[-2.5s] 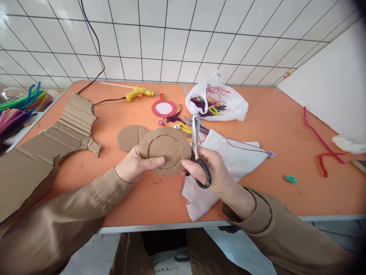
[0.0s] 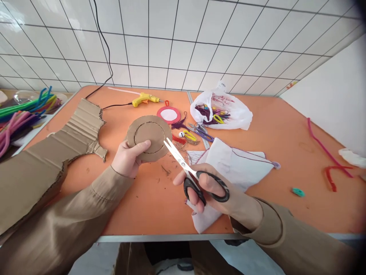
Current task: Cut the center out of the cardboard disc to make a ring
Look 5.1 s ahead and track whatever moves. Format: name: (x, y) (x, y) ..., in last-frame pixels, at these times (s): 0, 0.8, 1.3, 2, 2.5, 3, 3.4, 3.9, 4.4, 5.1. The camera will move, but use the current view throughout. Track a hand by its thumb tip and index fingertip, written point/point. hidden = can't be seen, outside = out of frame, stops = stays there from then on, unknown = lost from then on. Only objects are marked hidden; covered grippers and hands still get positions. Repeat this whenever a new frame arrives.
cardboard disc with scored inner circle: (149, 138) (155, 136) (157, 139) (157, 139) (149, 134) (154, 136) (156, 139) (158, 142) (156, 141) (153, 139)
black-handled scissors: (189, 170) (185, 173) (187, 175) (188, 176) (190, 175) (188, 174) (186, 175) (190, 177) (188, 178) (186, 175)
left hand: (153, 139)/(151, 135) (162, 152)/(161, 143) (165, 156)/(163, 147) (164, 154)/(161, 146) (154, 141)/(149, 134) (159, 146)/(155, 137) (160, 149)/(158, 140) (164, 154)/(161, 147) (164, 151)/(161, 146) (159, 148)/(157, 140)
right hand: (199, 173)/(176, 184) (197, 167)/(172, 184) (198, 168)/(175, 190) (190, 171)/(182, 194) (204, 165)/(178, 196) (201, 166)/(179, 194) (197, 168)/(176, 192) (199, 168)/(182, 199) (196, 173)/(181, 198) (189, 177)/(182, 194)

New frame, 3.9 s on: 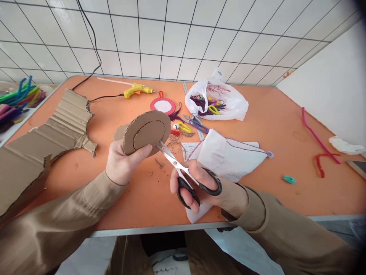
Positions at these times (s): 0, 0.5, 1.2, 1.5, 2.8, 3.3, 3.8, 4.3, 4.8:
left hand: (154, 147)/(151, 139) (153, 143)/(150, 137) (149, 141)/(146, 132) (152, 143)/(150, 137) (151, 146)/(150, 134) (151, 150)/(152, 138) (152, 146)/(150, 139) (153, 143)/(149, 132) (152, 148)/(151, 140)
right hand: (190, 159)/(173, 192) (187, 164)/(172, 190) (180, 169)/(174, 187) (182, 166)/(177, 188) (188, 167)/(172, 187) (190, 167)/(175, 192) (184, 165)/(180, 188) (182, 168)/(175, 185) (184, 166)/(180, 186)

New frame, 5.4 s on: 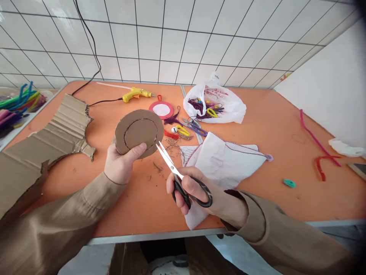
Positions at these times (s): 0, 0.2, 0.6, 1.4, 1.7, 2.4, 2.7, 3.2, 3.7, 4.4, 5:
cardboard disc with scored inner circle: (140, 134) (139, 134) (143, 137) (143, 138) (149, 146) (144, 140) (162, 153) (169, 142) (166, 144) (165, 142) (147, 129)
black-handled scissors: (176, 173) (177, 172) (177, 170) (177, 170) (179, 172) (191, 153) (192, 156) (196, 166) (195, 152) (195, 152) (181, 170)
left hand: (148, 145)/(144, 135) (145, 143)/(141, 132) (149, 148)/(149, 140) (150, 146)/(148, 138) (150, 153)/(154, 148) (147, 143)/(146, 132) (162, 159)/(167, 152) (170, 162)/(169, 165) (163, 162)/(160, 163) (171, 163)/(169, 163) (156, 149)/(153, 149)
right hand: (179, 177)/(172, 191) (182, 177)/(173, 193) (180, 172)/(173, 189) (174, 173)/(173, 190) (180, 174)/(175, 193) (184, 155)/(176, 163) (177, 163)/(182, 170) (177, 158)/(178, 169) (183, 151)/(185, 162) (182, 151)/(182, 160) (189, 165)/(175, 191)

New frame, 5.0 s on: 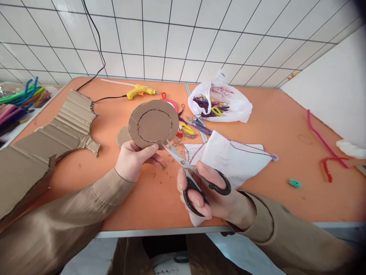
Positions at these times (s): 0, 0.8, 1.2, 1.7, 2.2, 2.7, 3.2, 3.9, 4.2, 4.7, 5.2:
cardboard disc with scored inner circle: (153, 125) (158, 130) (154, 127) (161, 131) (171, 165) (174, 161) (167, 155) (172, 151) (166, 155) (168, 151) (153, 145)
black-handled scissors: (189, 167) (187, 168) (185, 171) (202, 152) (208, 151) (214, 151) (208, 147) (205, 148) (205, 147) (203, 147) (196, 164)
left hand: (163, 145)/(159, 146) (164, 151)/(162, 152) (159, 142)/(158, 146) (162, 146)/(157, 148) (164, 153)/(163, 133) (162, 150)/(164, 151) (156, 145)/(158, 147) (162, 149)/(161, 150) (158, 146)/(157, 148) (165, 155)/(173, 144) (153, 144)/(153, 135)
right hand: (197, 162)/(182, 188) (194, 162)/(180, 188) (190, 170)/(177, 190) (194, 155)/(185, 156) unknown

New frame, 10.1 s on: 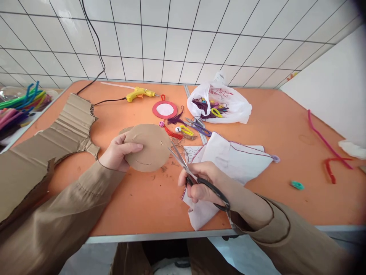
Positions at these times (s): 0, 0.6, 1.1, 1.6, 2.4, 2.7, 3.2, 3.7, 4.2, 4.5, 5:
cardboard disc with scored inner circle: (148, 147) (148, 150) (149, 150) (149, 150) (147, 152) (150, 153) (149, 154) (148, 153) (140, 145) (144, 152) (147, 156)
black-handled scissors: (190, 173) (188, 173) (187, 172) (187, 172) (188, 173) (188, 175) (188, 175) (187, 175) (186, 180) (186, 175) (186, 177)
left hand: (146, 144)/(145, 136) (149, 148)/(148, 138) (150, 147)/(148, 138) (150, 147)/(148, 138) (149, 149)/(149, 139) (150, 151)/(148, 141) (150, 152)/(149, 143) (147, 150)/(149, 142) (144, 144)/(141, 133) (146, 149)/(144, 138) (149, 152)/(148, 143)
right hand: (183, 195)/(184, 191) (178, 192)/(182, 190) (174, 190)/(181, 186) (176, 189)/(184, 188) (190, 193)/(184, 192) (182, 195)/(185, 193) (178, 194)/(185, 192) (182, 196)/(185, 193) (207, 195)/(181, 202) (193, 197)/(183, 193) (179, 197)/(181, 193)

